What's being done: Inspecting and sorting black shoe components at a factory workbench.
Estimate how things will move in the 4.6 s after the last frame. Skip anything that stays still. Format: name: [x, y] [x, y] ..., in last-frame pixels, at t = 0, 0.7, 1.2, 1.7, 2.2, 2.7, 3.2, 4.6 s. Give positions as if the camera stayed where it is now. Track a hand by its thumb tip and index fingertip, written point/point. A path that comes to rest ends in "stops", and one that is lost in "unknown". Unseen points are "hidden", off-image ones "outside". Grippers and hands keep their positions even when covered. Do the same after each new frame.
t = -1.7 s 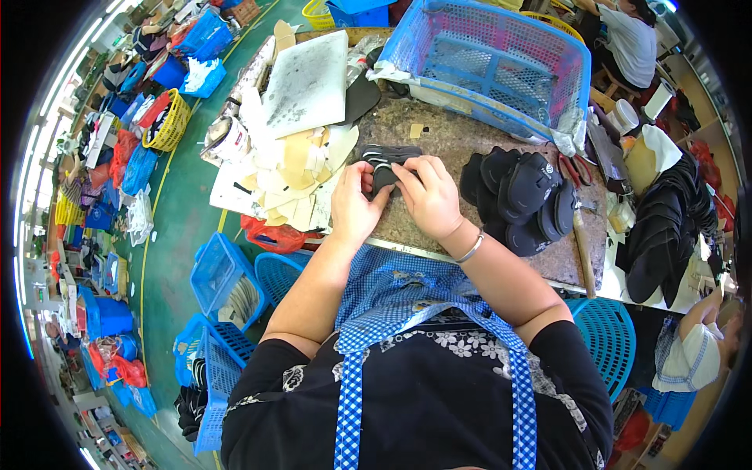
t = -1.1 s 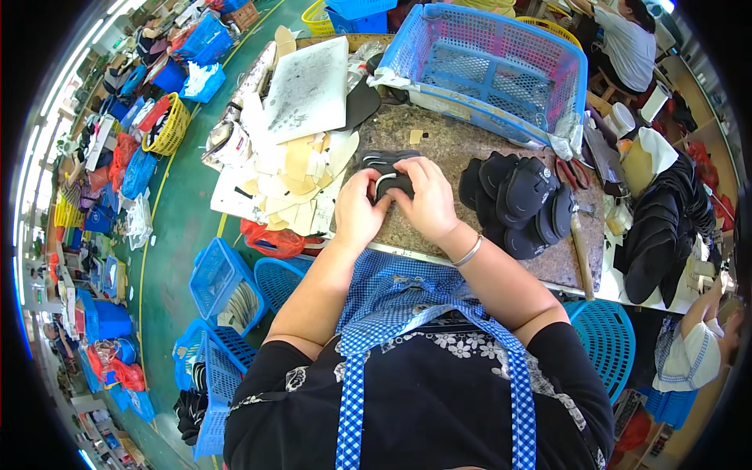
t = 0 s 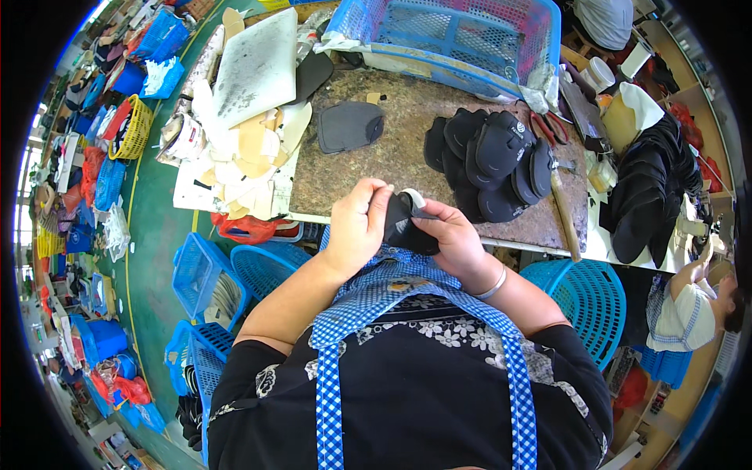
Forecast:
black shoe tongue with white logo: [407, 223] [398, 241] [414, 229] [410, 236] [417, 235] [414, 214] [418, 225] [544, 158]
left hand: [390, 192]/[387, 189] [388, 193]/[390, 193] [392, 180]/[396, 194] [399, 183]/[400, 197] [410, 191]/[413, 201] [396, 212]/[396, 183] [405, 214]/[403, 196] [345, 145]/[326, 121]
right hand: [416, 220]/[401, 205] [407, 253]/[393, 236] [416, 229]/[414, 214] [416, 227]/[394, 216] [446, 212]/[409, 215] [434, 217]/[433, 199] [433, 196]/[424, 196] [381, 170]/[382, 151]

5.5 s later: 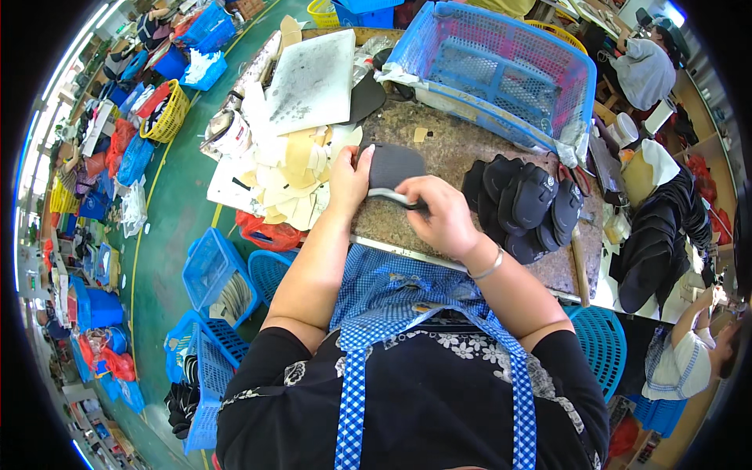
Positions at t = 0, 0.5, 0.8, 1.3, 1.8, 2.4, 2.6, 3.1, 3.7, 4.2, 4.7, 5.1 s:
black shoe tongue with white logo: [402, 199] [453, 199] [445, 232] [439, 257] [429, 260] [441, 252] [444, 252] [451, 229] [448, 246] [571, 198] stops
black shoe tongue with white logo: [395, 166] [385, 167] [385, 167] [385, 167] [385, 167] [385, 167] [385, 167] [385, 167] [385, 167] [386, 167] [401, 187] [410, 205]
left hand: [374, 157]/[363, 148] [451, 239]/[450, 223] [433, 217]/[435, 222] [430, 204]/[426, 209] [421, 210]/[419, 213] [427, 208]/[421, 215] [438, 212]/[434, 221] [433, 223]/[438, 208] [441, 231]/[437, 215] [380, 178]/[357, 156] [393, 198]/[382, 168] [406, 207]/[405, 188]
right hand: [414, 199]/[419, 191] [462, 198]/[464, 182] [452, 233]/[441, 205] [457, 269]/[434, 264] [432, 283]/[424, 267] [445, 261]/[441, 248] [453, 252]/[439, 241] [471, 233]/[458, 217] [460, 228]/[452, 225] [570, 202]/[591, 190] [461, 219]/[464, 195] [426, 216]/[424, 205]

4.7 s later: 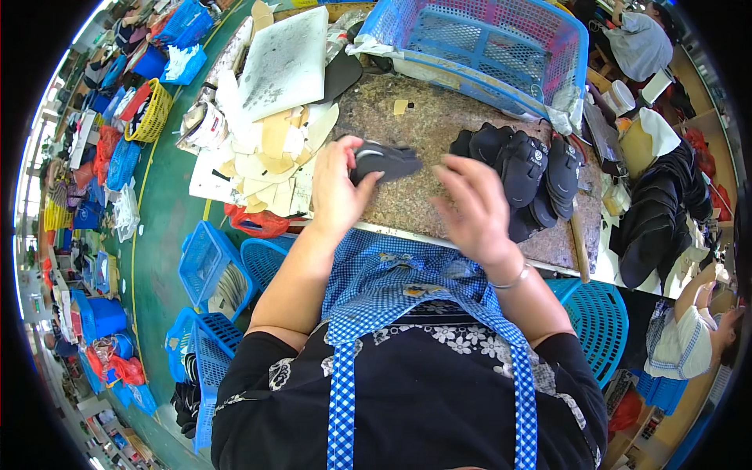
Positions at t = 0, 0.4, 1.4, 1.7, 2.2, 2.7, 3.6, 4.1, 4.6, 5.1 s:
black shoe tongue with white logo: [382, 163] [392, 182] [440, 202] [434, 222] [424, 240] [445, 222] [448, 221] [441, 203] [434, 222] [439, 213]
left hand: [375, 175]/[360, 145] [388, 184]/[386, 164] [422, 186]/[425, 184] [412, 180]/[411, 173] [415, 191]/[418, 192] [423, 187]/[427, 200] [437, 184]/[437, 188] [415, 200]/[415, 180] [434, 216]/[435, 207] [434, 221]/[441, 211]
right hand: [447, 194]/[448, 168] [410, 193]/[406, 181] [444, 204]/[441, 178] [447, 223]/[427, 215] [426, 253]/[415, 239] [436, 237]/[435, 220] [461, 207]/[437, 196] [472, 205]/[465, 190] [457, 199]/[440, 196] [466, 200]/[455, 194]

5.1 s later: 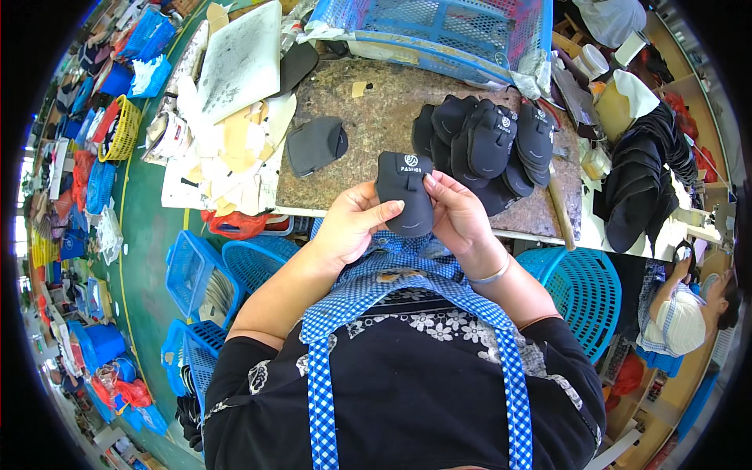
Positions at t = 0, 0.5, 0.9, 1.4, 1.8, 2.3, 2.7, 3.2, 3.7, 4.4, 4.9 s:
black shoe tongue with white logo: [405, 194] [533, 131] [523, 143] stops
black shoe tongue with white logo: [317, 145] [317, 143] [327, 151] [378, 184] [374, 175] [387, 168] [406, 186] [386, 173] [380, 185] [383, 214] [379, 209]
left hand: [399, 203]/[407, 192] [320, 147]/[294, 140] [323, 158]/[298, 137] [364, 196]/[361, 170] [357, 185]/[358, 161] [413, 209]/[397, 170] [394, 199]/[405, 192] [358, 161]/[363, 160] [347, 148]/[348, 148] [371, 167]/[371, 167] [357, 169]/[354, 167]
right hand: [433, 178]/[421, 173] [531, 138]/[552, 122] [507, 146]/[542, 128] [407, 190]/[400, 167] [410, 196]/[397, 172] [408, 165]/[396, 154] [395, 202]/[390, 169] [387, 185]/[382, 166] [397, 180]/[383, 173] [378, 223]/[371, 215] [378, 230]/[374, 217]

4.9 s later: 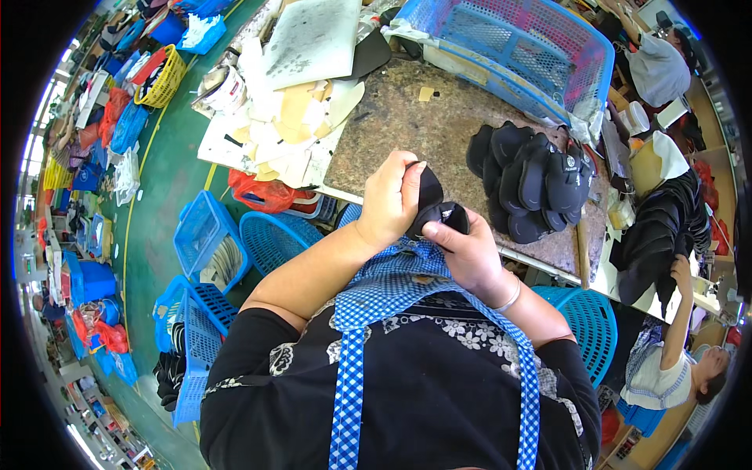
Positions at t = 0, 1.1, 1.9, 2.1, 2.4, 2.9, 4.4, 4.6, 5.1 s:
black shoe tongue with white logo: [435, 208] [455, 204] [439, 219] [441, 229] [457, 228] [468, 201] [465, 221] [455, 197] [454, 192]
left hand: [419, 166]/[416, 164] [458, 155]/[449, 164] [451, 155]/[446, 168] [451, 170]/[444, 179] [466, 192]/[458, 206] [449, 183]/[457, 166] [453, 210]/[451, 217] [443, 200]/[434, 207] [398, 155]/[384, 157]
right hand: [427, 228]/[424, 215] [453, 197]/[444, 201] [448, 214]/[429, 204] [459, 216]/[428, 209] [483, 220]/[441, 204] [498, 195]/[467, 191] [484, 190]/[473, 186] [480, 186]/[463, 186] [465, 188]/[464, 195]

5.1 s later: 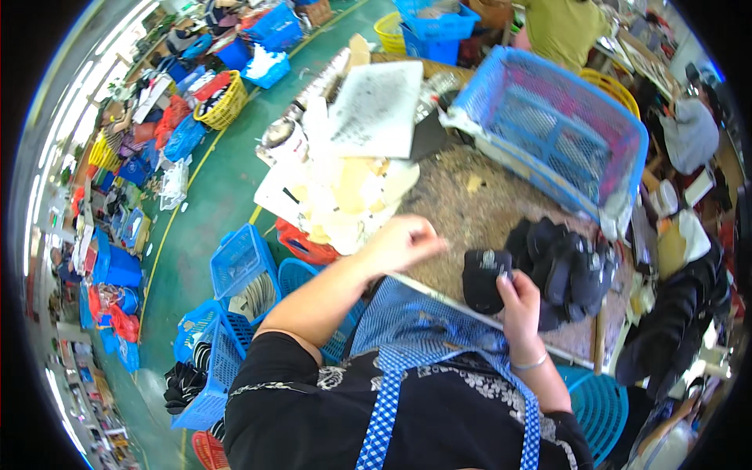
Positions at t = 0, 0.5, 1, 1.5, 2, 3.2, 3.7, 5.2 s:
black shoe tongue with white logo: [486, 280] [466, 294] [468, 298] [464, 292] [462, 297] [472, 285] [488, 258] [503, 210]
small thin white stick: hidden hidden hidden hidden hidden [376, 45] [492, 303] [552, 367]
left hand: [441, 241]/[428, 241] [328, 78]/[328, 81] [338, 84]/[334, 85] [334, 67]/[332, 67] [333, 80]/[329, 81] [372, 55]/[368, 53] [481, 304]/[487, 295] [461, 217]/[480, 217]
right hand: [497, 277]/[495, 283] [467, 309]/[482, 300] [473, 310]/[483, 302] [467, 299]/[481, 295] [467, 311]/[484, 303] [472, 293]/[494, 280] [497, 309]/[494, 292] [544, 310]/[544, 306]

